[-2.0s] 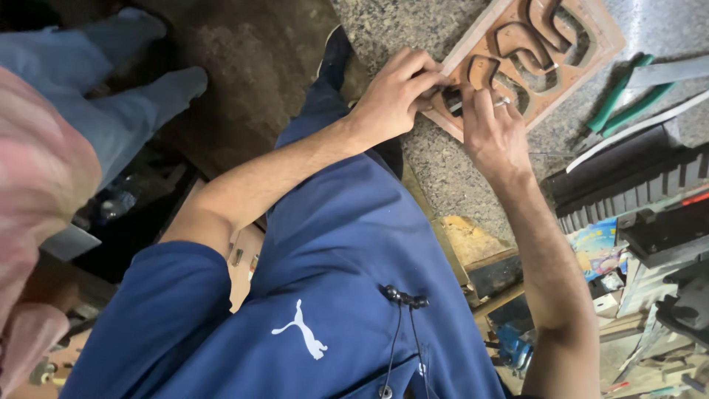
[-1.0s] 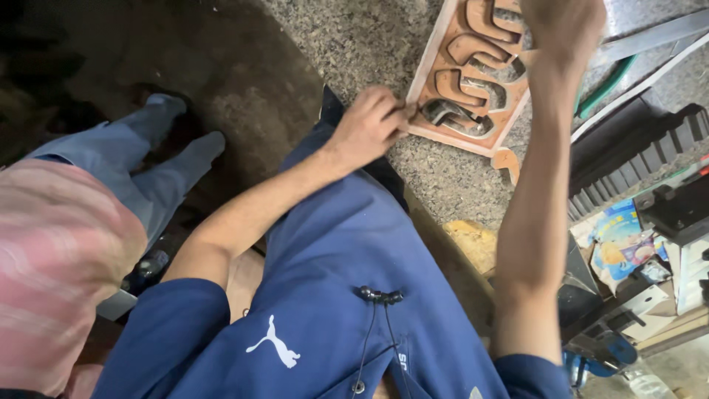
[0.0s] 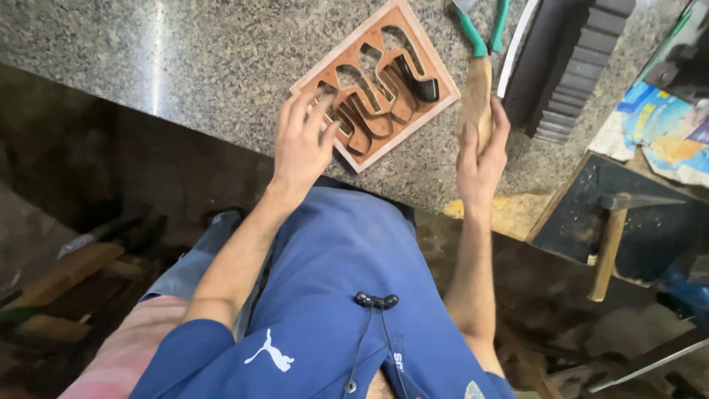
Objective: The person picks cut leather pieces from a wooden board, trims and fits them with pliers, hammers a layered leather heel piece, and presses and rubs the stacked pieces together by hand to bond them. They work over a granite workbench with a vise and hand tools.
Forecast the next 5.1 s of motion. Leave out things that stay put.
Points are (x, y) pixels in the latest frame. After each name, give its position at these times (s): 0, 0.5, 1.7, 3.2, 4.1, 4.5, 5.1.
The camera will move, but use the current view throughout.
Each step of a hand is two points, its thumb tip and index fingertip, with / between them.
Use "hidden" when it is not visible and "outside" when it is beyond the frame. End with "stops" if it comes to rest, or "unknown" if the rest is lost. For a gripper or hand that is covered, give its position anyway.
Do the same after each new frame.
wooden die board with cut-out slots: (374, 86) (374, 81) (374, 92) (382, 92) (387, 102) stops
bent dark steel strip: (419, 82) (425, 95) (427, 106) (417, 84) stops
wooden mallet block: (477, 102) (470, 108) (451, 91) (482, 118) (477, 119) (453, 86) (436, 70)
left hand: (337, 126)/(328, 98) (417, 89)/(432, 78) (422, 93)/(427, 89) (379, 56)/(380, 25) (375, 102)/(404, 69) (379, 101)/(411, 71) (380, 103)/(414, 73)
right hand: (474, 125)/(492, 105) (464, 134)/(491, 108) (449, 129)/(471, 99) (482, 133)/(500, 117) (451, 136)/(498, 113) (434, 123)/(465, 88) (429, 103)/(446, 58)

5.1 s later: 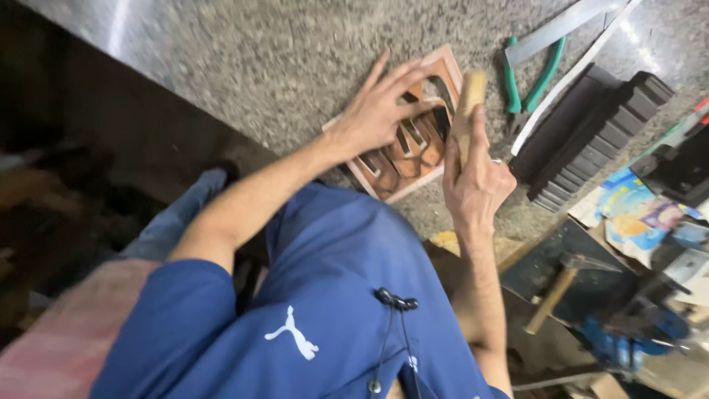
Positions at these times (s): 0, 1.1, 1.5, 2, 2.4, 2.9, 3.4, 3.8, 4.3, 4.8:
bent dark steel strip: (442, 120) (442, 120) (442, 120) (442, 120) (458, 137) (453, 132) stops
wooden mallet block: (468, 115) (479, 112) (451, 117) (509, 173) (535, 179) stops
left hand: (398, 119)/(441, 102) (401, 122)/(446, 102) (405, 119)/(444, 107) (394, 112)/(434, 95) (393, 113)/(427, 94) (401, 117)/(427, 97) (401, 117)/(425, 98) (398, 115)/(423, 98) (399, 126)/(439, 120) (401, 131)/(436, 118)
right hand: (448, 138)/(480, 105) (448, 137)/(471, 110) (442, 143)/(467, 109) (488, 183)/(518, 168) (421, 150)/(448, 143) (425, 139)/(443, 135) (425, 140)/(444, 133) stops

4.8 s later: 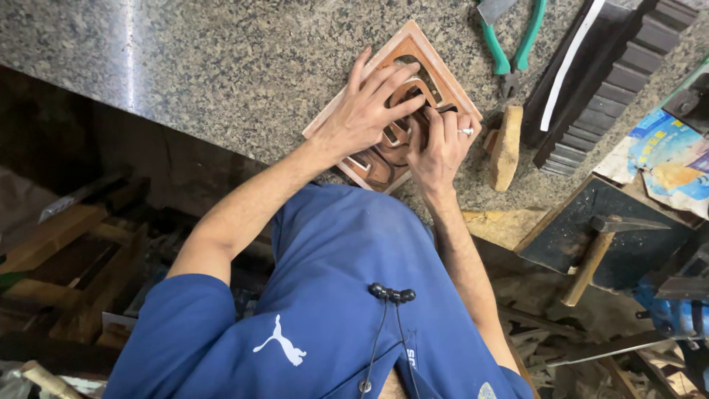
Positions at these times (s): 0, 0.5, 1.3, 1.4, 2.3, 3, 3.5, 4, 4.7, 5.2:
wooden die board with cut-out slots: (392, 107) (393, 107) (393, 108) (393, 107) (393, 109) (397, 108) (408, 115) stops
bent dark steel strip: (436, 107) (435, 108) (436, 109) (436, 108) (437, 111) (437, 111) (437, 111) (437, 111) (426, 104) (424, 100)
green-handled pliers: (512, 51) (512, 51) (512, 51) (512, 51) (517, 43) (535, 169) (498, 129) (482, 116) (448, 137) (446, 137)
left hand: (390, 116)/(421, 97) (391, 109)/(428, 94) (395, 114)/(426, 98) (393, 115)/(426, 96) (397, 92)/(426, 75) (393, 85)/(406, 70) (397, 95)/(409, 81) (397, 96)/(406, 87) (388, 87)/(408, 64) (385, 83)/(408, 63)
right hand: (416, 120)/(429, 108) (416, 118)/(429, 107) (415, 122)/(427, 109) (415, 120)/(427, 109) (501, 58)/(522, 47) (514, 177)/(507, 132) (511, 115)/(552, 84) (521, 120)/(585, 97) (475, 136)/(458, 111) (469, 148)/(450, 111)

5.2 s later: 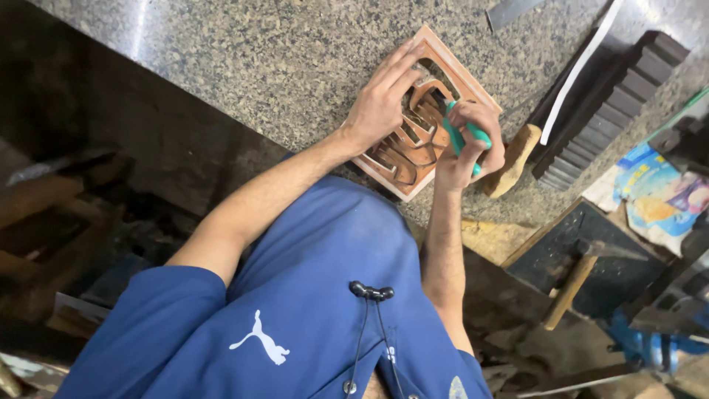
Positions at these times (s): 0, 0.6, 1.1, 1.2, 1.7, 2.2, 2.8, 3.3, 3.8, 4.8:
wooden die board with cut-out slots: (419, 113) (415, 113) (417, 113) (418, 113) (416, 112) (412, 112) (412, 108) (408, 91) (409, 99) (405, 114)
bent dark steel strip: (440, 100) (440, 97) (458, 108) (458, 108) (458, 108) (458, 118) (448, 120) stops
green-handled pliers: (461, 131) (462, 122) (524, 150) (521, 151) (517, 142) (494, 148) (510, 150) (523, 155) (496, 136) (492, 135)
left hand: (401, 84)/(426, 67) (404, 81)/(423, 65) (429, 81)/(426, 71) (421, 79)/(428, 68) (435, 79)/(432, 63) (422, 82)/(430, 75) (400, 120)/(408, 100) (409, 78)/(410, 73) (401, 145)/(416, 130) (376, 134)/(399, 121)
right hand: (480, 144)/(464, 112) (474, 130)/(495, 99) (573, 167)/(625, 131) (571, 165)/(626, 130) (568, 145)/(607, 107) (552, 157)/(519, 141) (567, 161)/(597, 120) (574, 164)/(604, 119) (527, 129)/(514, 107) (531, 126)/(518, 93)

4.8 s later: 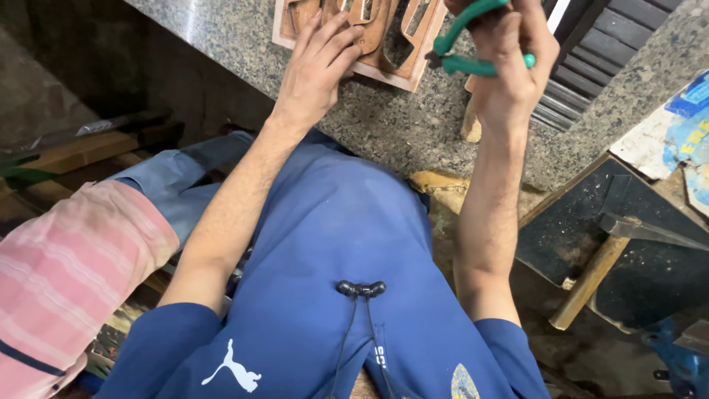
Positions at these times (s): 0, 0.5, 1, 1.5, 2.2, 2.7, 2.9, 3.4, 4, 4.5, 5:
wooden die board with cut-out slots: (363, 27) (370, 23) (376, 0) outside outside (360, 4) stops
bent dark steel strip: (395, 40) (395, 32) (397, 19) (407, 20) outside (392, 35) (396, 53) (367, 28) (416, 89) (426, 76) (379, 87)
wooden mallet block: (472, 120) (472, 120) (472, 120) (472, 120) (472, 120) (472, 120) (472, 120) (503, 79) (501, 98) (548, 166) (560, 165)
green-handled pliers: (468, 47) (420, 47) (417, 39) (415, 62) (478, 9) (470, 70) (470, 96) (452, 111) stops
small curved plywood piece: hidden hidden hidden hidden (491, 84) (491, 84) (491, 84) (491, 84) (491, 84) (491, 84) (493, 139)
left hand: (342, 61)/(363, 40) (374, 69)/(382, 26) (372, 57)/(383, 21) (382, 66)/(389, 26) (384, 53)/(389, 8) (372, 26)/(393, 16) (372, 51)/(395, 30) (326, 24)/(338, 37) (389, 130)/(397, 98) (411, 101)/(423, 82) (328, 59)/(361, 65)
right hand: (514, 24)/outside (438, 19)/(410, 17) (448, 3)/outside (433, 23)/(420, 44) outside (564, 32)/outside (518, 42)/(543, 14) (499, 92)/(520, 79) (490, 137)/(524, 121) (510, 171)/(536, 155) (490, 140)/(500, 130)

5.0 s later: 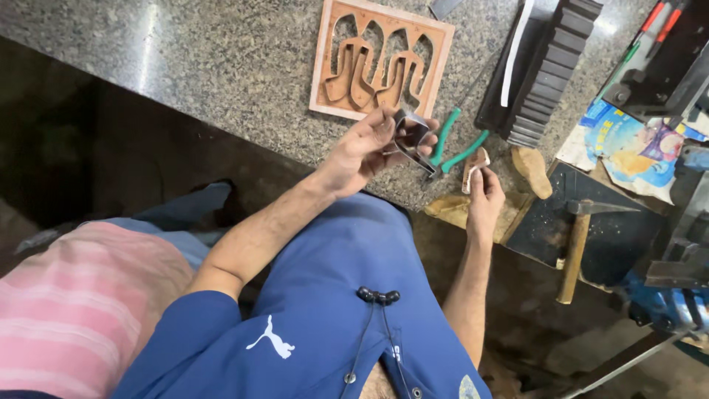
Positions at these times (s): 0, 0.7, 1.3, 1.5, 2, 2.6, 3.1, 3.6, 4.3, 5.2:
bent dark steel strip: (412, 137) (396, 153) (487, 218) (470, 248) (467, 230) (488, 219) (496, 225) (498, 212) (506, 215) (511, 154)
small curved plywood piece: (475, 166) (485, 152) (528, 228) (505, 237) (505, 248) (509, 235) (511, 245) (513, 239) (524, 243) (508, 155)
left hand: (389, 122)/(409, 123) (389, 118)/(417, 125) (495, 197)/(505, 164) (480, 229)/(483, 197) (457, 215)/(469, 217) (482, 220)/(484, 222) (482, 229)/(492, 222) (489, 227)/(500, 212) (504, 241)/(513, 222) (502, 179)/(505, 173)
right hand: (470, 168)/(474, 160) (476, 157)/(496, 147) (514, 226)/(535, 199) (495, 241)/(507, 215) (489, 254)/(511, 231) (497, 243)/(521, 221) (497, 248)/(524, 229) (486, 263)/(535, 219) (509, 259)/(531, 243) (491, 222)/(504, 214)

